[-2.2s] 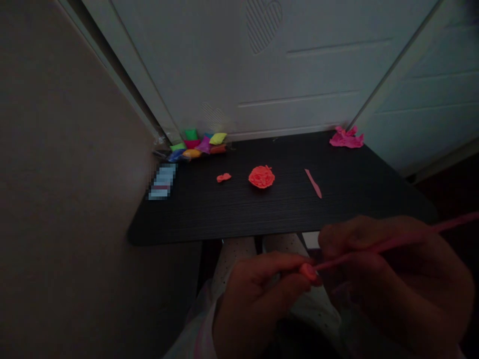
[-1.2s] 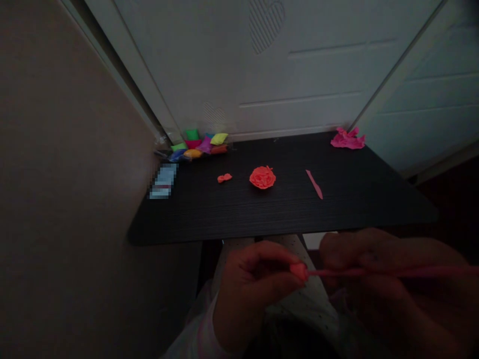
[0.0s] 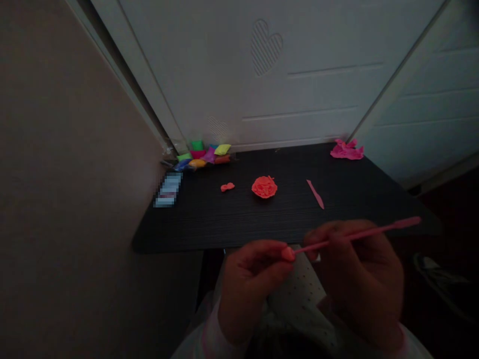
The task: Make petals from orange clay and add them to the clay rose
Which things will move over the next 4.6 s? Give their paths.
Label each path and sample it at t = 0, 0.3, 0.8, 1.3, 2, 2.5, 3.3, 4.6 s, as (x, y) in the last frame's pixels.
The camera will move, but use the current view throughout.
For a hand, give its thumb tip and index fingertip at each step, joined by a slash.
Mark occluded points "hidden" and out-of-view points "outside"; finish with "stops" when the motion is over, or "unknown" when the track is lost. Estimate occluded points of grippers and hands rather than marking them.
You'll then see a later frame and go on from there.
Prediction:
thin pink sculpting stick: (358, 235) (359, 242) (358, 247) (351, 243) (290, 209) (291, 204) (291, 204) (285, 205)
small orange clay petal: (288, 255) (286, 254) (282, 252) (283, 249) (260, 221) (258, 213) stops
left hand: (292, 266)/(286, 251) (289, 257)/(286, 253) (286, 254)/(280, 245) (286, 256)/(283, 243) (259, 221)/(263, 217) (260, 216)/(260, 212) stops
right hand: (328, 239)/(328, 243) (326, 242)/(328, 246) (324, 246)/(323, 247) (323, 242)/(317, 245) (284, 203)/(278, 216) (281, 202)/(277, 211) (282, 202)/(278, 208) (276, 203)/(272, 209)

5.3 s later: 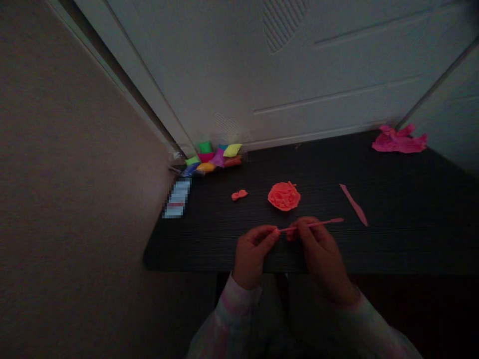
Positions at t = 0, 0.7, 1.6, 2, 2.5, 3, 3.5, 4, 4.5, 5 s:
thin pink sculpting stick: (311, 225) (310, 227) (313, 223) (312, 225) (313, 224) (322, 211) (314, 188) (310, 190) stops
small orange clay petal: (276, 232) (275, 234) (279, 233) (276, 232) (276, 231) (273, 230) (272, 229) (264, 225) stops
left hand: (279, 233)/(278, 229) (273, 230)/(274, 229) (282, 233)/(284, 233) (279, 232)/(282, 234) (277, 231)/(279, 230) (275, 231)/(275, 228) (273, 227)/(276, 229) (264, 227)/(266, 221) (259, 228)/(258, 220) (264, 225)/(263, 224)
right hand: (299, 222)/(294, 228) (296, 223)/(290, 231) (300, 221)/(294, 229) (299, 221)/(293, 230) (302, 220)/(295, 228) (311, 213)/(309, 205) (310, 197)/(310, 195) (313, 197)/(313, 197) stops

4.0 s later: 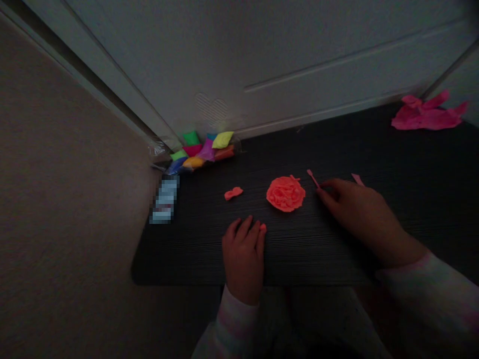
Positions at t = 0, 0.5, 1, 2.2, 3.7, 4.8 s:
oblong lump of orange clay: (234, 193) (234, 193) (234, 193) (234, 192) outside (236, 192)
left hand: (263, 231)/(265, 222) (257, 232)/(255, 221) (263, 229)/(261, 227) (236, 199)/(234, 181) (262, 339)/(259, 338) (243, 188)/(240, 179)
right hand: (318, 192)/(319, 191) (319, 193)/(320, 191) (318, 194)/(318, 193) (316, 193)/(313, 194) (389, 347)/(384, 325) (321, 243)/(308, 238)

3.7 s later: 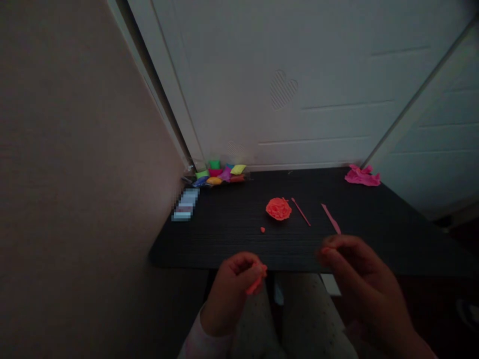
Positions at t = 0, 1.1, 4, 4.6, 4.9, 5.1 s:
pink plastic clay knife: (332, 219) (332, 219) (335, 256) (307, 251) (308, 253) (309, 255)
oblong lump of orange clay: (257, 279) (244, 206) stops
left hand: (265, 265)/(262, 271) (249, 203)/(247, 197) (255, 229)/(255, 224) (292, 245)/(294, 246) stops
right hand: (322, 254)/(321, 248) (301, 240)/(293, 237) (334, 264)/(327, 255) (314, 265)/(306, 259) (312, 264)/(305, 261) (312, 265)/(305, 263)

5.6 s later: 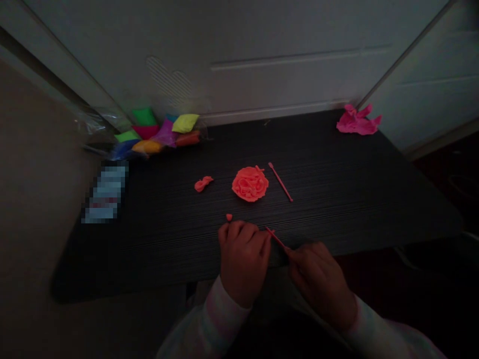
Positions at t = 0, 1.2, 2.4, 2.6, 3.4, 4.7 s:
pink plastic clay knife: (288, 250) (322, 193) stops
tiny orange clay strip: (271, 232) (274, 230) (275, 225) (276, 225) (280, 218) (282, 222)
left hand: (268, 236)/(270, 238) (265, 244)/(268, 234) (257, 237)/(260, 238) stops
right hand: (290, 259)/(281, 253) (321, 209)/(318, 197) (280, 230)/(275, 232) (281, 230)/(278, 230) (284, 249)/(276, 222) (288, 252)/(278, 224)

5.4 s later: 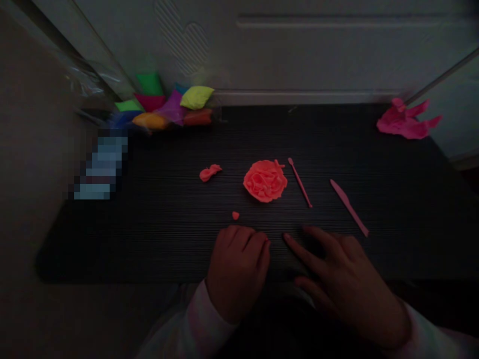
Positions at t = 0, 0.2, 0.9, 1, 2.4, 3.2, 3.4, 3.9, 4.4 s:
tiny orange clay strip: (292, 229) (291, 229) (293, 228) (293, 227) (288, 232) (299, 293) (301, 298) (291, 288) (287, 279)
left hand: (266, 244)/(267, 244) (265, 243)/(266, 243) (266, 243)/(267, 244) (265, 243)/(267, 244) (265, 244)/(266, 234) (291, 293)/(294, 296) (295, 296)/(297, 299) (282, 282)/(290, 288) (281, 277)/(292, 288)
right hand: (297, 267)/(287, 235) (297, 265)/(288, 233) (294, 264)/(285, 231) (295, 263)/(287, 230) (296, 239)/(293, 234) (316, 294)/(306, 294) (315, 300)/(306, 299) (299, 289)/(293, 290) (298, 290)/(289, 282)

